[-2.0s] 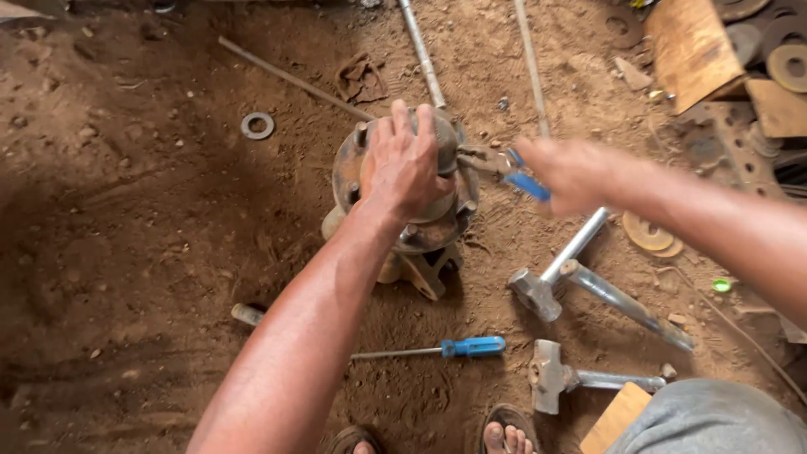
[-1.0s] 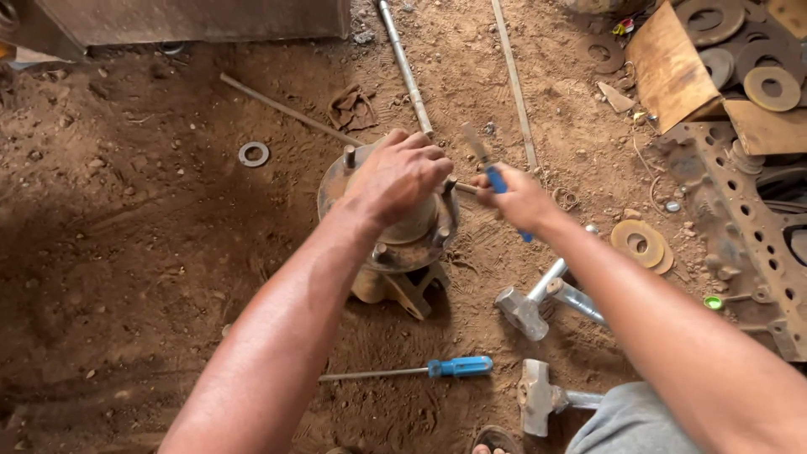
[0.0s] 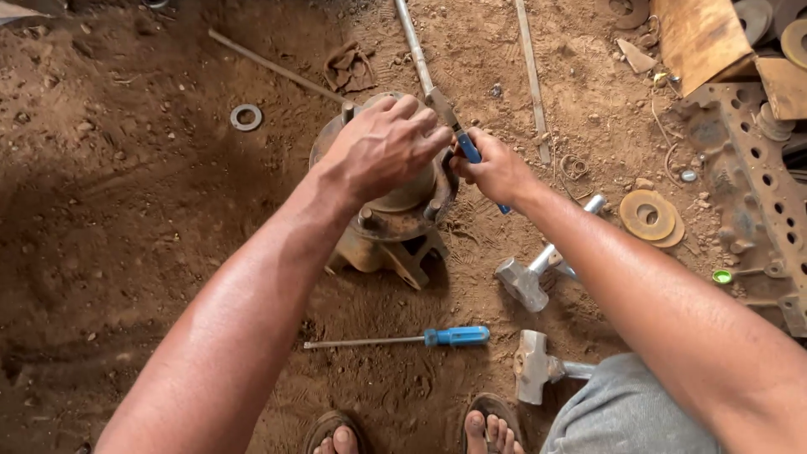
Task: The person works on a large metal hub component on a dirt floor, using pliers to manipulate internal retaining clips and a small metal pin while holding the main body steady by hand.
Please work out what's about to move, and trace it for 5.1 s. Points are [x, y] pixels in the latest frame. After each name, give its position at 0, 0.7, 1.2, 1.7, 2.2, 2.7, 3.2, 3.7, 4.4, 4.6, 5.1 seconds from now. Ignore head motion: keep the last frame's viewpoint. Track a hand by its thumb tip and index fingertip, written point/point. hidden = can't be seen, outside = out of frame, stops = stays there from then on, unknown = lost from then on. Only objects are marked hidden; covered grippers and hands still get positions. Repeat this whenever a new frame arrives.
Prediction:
blue-handled pliers: [462, 139] [460, 142] [461, 140] [461, 142] [465, 140] [467, 142] [467, 141] [465, 144] [441, 172] [437, 172] [432, 183]
left hand: [423, 144]/[434, 134] [430, 140]/[407, 138] [410, 145]/[410, 126] [415, 131]/[399, 148] [422, 135]/[401, 142] [420, 134]/[409, 128] [414, 137]/[419, 127] [415, 135]/[408, 130] [424, 139]/[411, 131] [427, 138]/[428, 120] [407, 165]/[380, 82]
right hand: [454, 160]/[457, 156] [451, 160]/[456, 164] [449, 155]/[456, 165] [448, 156]/[452, 166] [452, 155]/[454, 164] [453, 156]/[456, 166] [454, 156]/[456, 167] [452, 157]/[456, 168] [425, 180]/[446, 148] [422, 182]/[444, 158] [415, 132]/[431, 145]

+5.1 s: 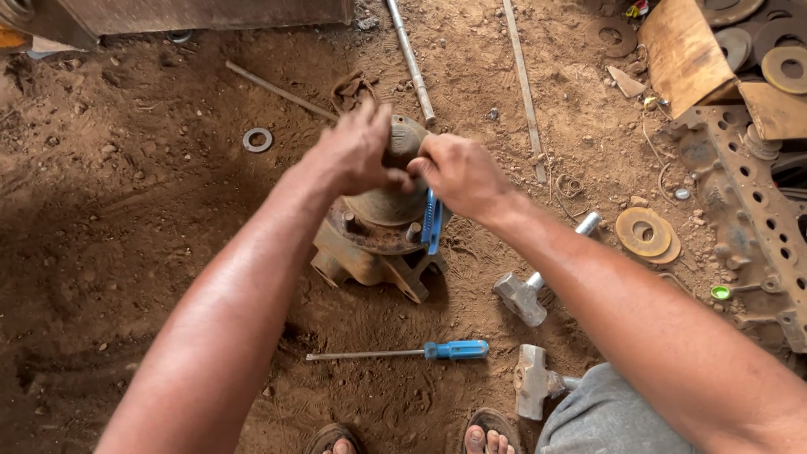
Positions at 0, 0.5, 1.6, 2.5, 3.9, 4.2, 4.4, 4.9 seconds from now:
large rusty metal wheel hub: [382, 206] [382, 212] [384, 213] [386, 214] hidden [378, 189] [376, 196] [372, 207]
right hand: [416, 158]/[430, 169] [414, 161]/[426, 163] [415, 162]/[425, 169] [413, 169]/[426, 172] outside outside outside [492, 303]/[491, 292]

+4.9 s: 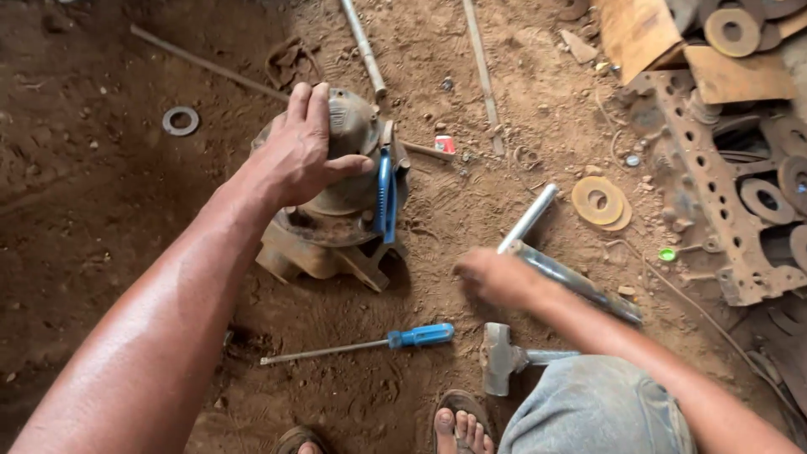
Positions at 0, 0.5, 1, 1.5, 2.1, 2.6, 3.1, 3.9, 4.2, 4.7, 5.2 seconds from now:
blue-handled pliers: [386, 179] [386, 178] [390, 174] [436, 120] [429, 136] [436, 131] [438, 141] [425, 136] [423, 138] [426, 142] [432, 153]
right hand: [466, 282]/[464, 271] [381, 197]/[426, 166] [394, 186]/[391, 204] [462, 173]/[447, 179] [456, 162]/[470, 165] [461, 158]/[496, 159] [457, 175]/[472, 190] [444, 175]/[467, 162] [483, 156]/[469, 124] [467, 153]/[472, 142] [459, 194]/[444, 188]

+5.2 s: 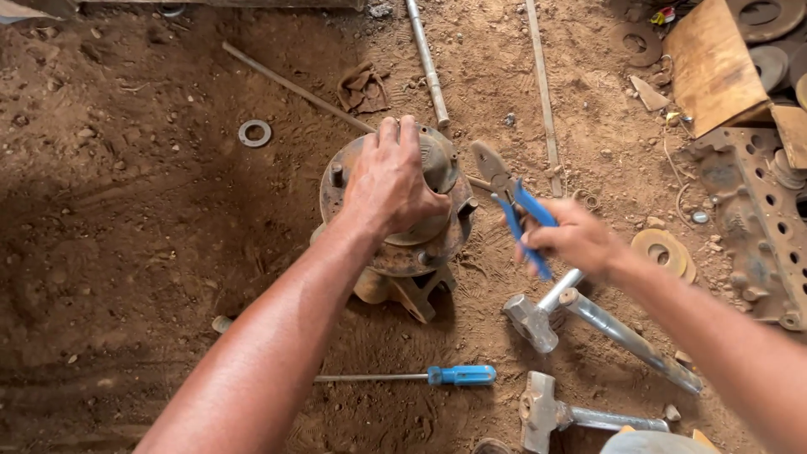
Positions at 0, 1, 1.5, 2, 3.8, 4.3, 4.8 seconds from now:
blue-handled pliers: [511, 197] [488, 204] [493, 199] [502, 193] [453, 237] [455, 238] [465, 232]
large rusty metal wheel hub: [397, 217] [443, 196] [450, 188] [447, 187] [419, 169] stops
left hand: [444, 212]/[402, 120] [459, 181]/[404, 128] [455, 160]/[399, 126] [445, 151]/[397, 134] [432, 130]/[410, 155] [434, 132]/[411, 148] [431, 132]/[408, 149]
right hand: [527, 236]/[510, 226] [469, 242]/[425, 232] [482, 249]/[441, 245] [490, 232]/[454, 240] [479, 279]/[436, 285] [477, 281]/[442, 290] [488, 273]/[446, 285]

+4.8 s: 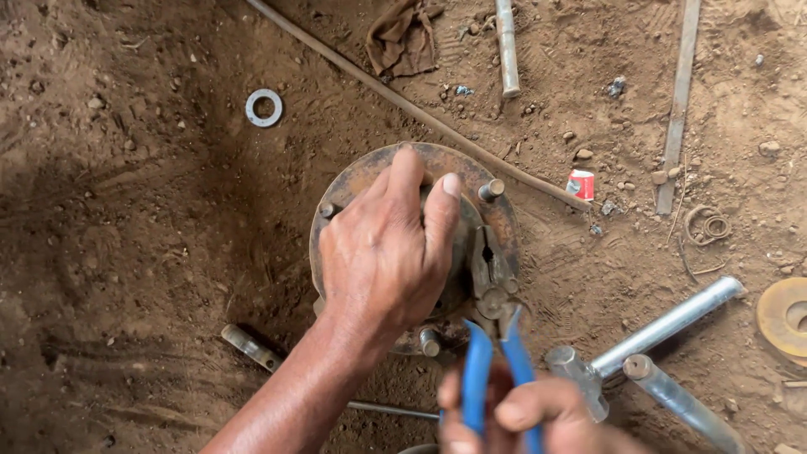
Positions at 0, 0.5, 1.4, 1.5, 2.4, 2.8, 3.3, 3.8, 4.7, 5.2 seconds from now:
blue-handled pliers: [497, 328] [517, 330] outside stops
large rusty metal wheel hub: [414, 250] [386, 286] [283, 390] [272, 398] outside stops
left hand: [452, 179]/[418, 196] [445, 176]/[407, 197] [475, 210]/[488, 187] [471, 208]/[487, 191] [415, 188]/[442, 177] outside outside outside outside outside
right hand: [512, 413]/[451, 397] [573, 333]/[507, 332] unknown

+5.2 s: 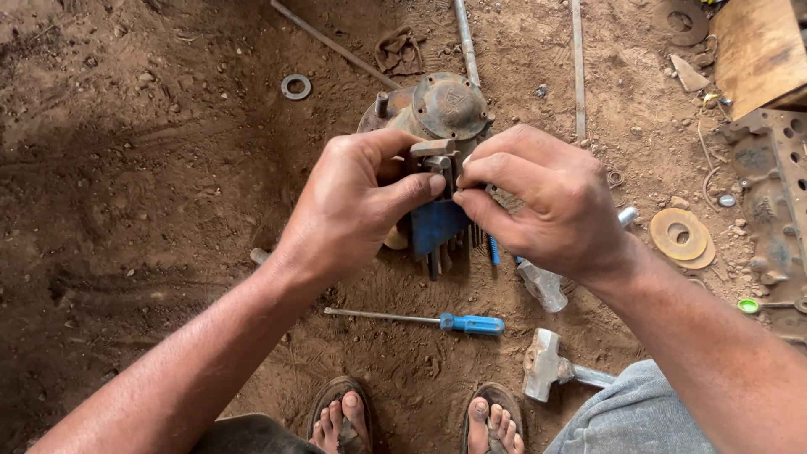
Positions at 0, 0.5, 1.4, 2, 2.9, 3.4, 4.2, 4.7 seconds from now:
hex key set in blue holder: [438, 217] [446, 212] [450, 215] [503, 257] [395, 204] [394, 205] [395, 208] [410, 201]
small metal hex key: [455, 187] [467, 181] [465, 193] [617, 98] [493, 111] [495, 108] [495, 109] [553, 49]
left hand: [441, 184]/[445, 158] [450, 200]/[431, 165] [457, 191]/[442, 168] [498, 250]/[487, 213] [399, 179]/[394, 132] [397, 180]/[388, 144] [398, 182]/[392, 133] [417, 168]/[406, 109]
right hand: [461, 193]/[466, 182] [472, 168]/[476, 161] [476, 177]/[471, 175] [621, 51]/[608, 57] [503, 100]/[501, 110] [507, 96]/[506, 108] [496, 100]/[504, 104] [519, 63]/[517, 54]

